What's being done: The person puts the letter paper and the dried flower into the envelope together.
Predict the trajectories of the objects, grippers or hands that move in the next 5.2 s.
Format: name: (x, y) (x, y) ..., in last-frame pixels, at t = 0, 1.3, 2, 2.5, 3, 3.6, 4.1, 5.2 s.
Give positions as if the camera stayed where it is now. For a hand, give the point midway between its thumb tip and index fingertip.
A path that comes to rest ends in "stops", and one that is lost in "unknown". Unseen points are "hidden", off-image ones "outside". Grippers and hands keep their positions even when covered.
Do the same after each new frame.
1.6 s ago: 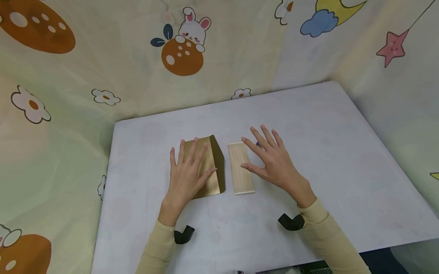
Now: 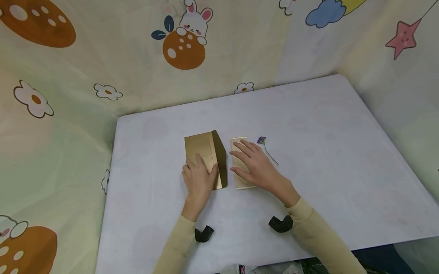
left hand: (208, 160) (207, 161) (206, 160) (214, 159) (216, 162) (218, 171) (215, 177) (215, 176)
right hand: (233, 161) (220, 166) stops

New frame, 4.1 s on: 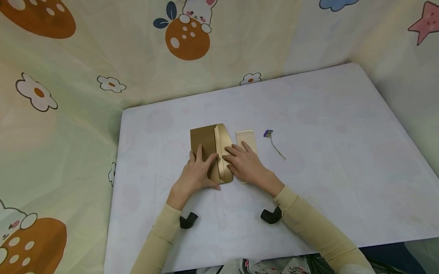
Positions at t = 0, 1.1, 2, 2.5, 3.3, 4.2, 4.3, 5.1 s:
right hand: (227, 162) (228, 161) (244, 152) (253, 153) (249, 159) (253, 153) (254, 151) (259, 152)

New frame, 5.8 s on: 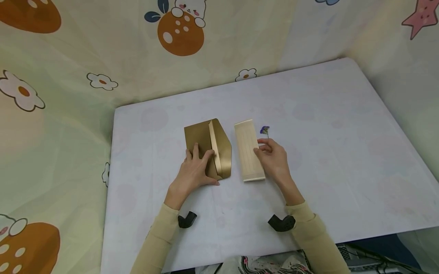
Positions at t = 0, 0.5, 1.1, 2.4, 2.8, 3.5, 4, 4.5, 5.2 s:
folded cream letter paper: (250, 151) (237, 147) (226, 145) (218, 149) (216, 149) (216, 149) (214, 149) (214, 148) hidden
right hand: (258, 145) (244, 141) (232, 139) (224, 144) (220, 145) (219, 145) (217, 145) (216, 146) (214, 144)

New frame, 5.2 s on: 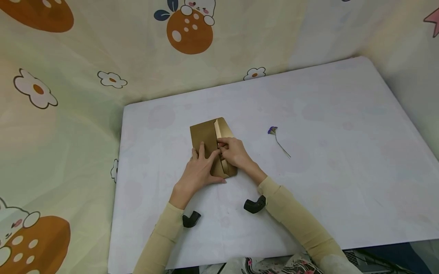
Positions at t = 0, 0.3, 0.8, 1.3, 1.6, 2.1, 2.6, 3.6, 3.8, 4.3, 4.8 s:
right hand: (221, 143) (220, 143) (222, 143) (228, 143) (234, 143) (248, 142) (264, 140) (282, 141) stops

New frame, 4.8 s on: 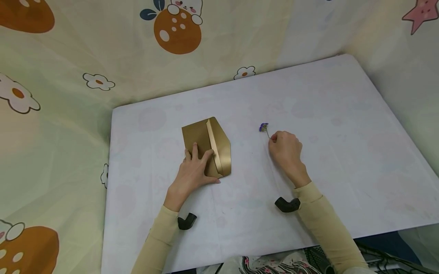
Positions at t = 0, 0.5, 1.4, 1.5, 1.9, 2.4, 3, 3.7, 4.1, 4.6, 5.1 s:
dried purple flower: (268, 135) (259, 136) (222, 149) (220, 149) (214, 150) hidden hidden hidden hidden hidden hidden
right hand: (275, 140) (267, 141) (230, 153) (228, 153) (220, 152) (214, 150) (216, 153) (213, 155) (212, 154) (214, 154) (221, 152)

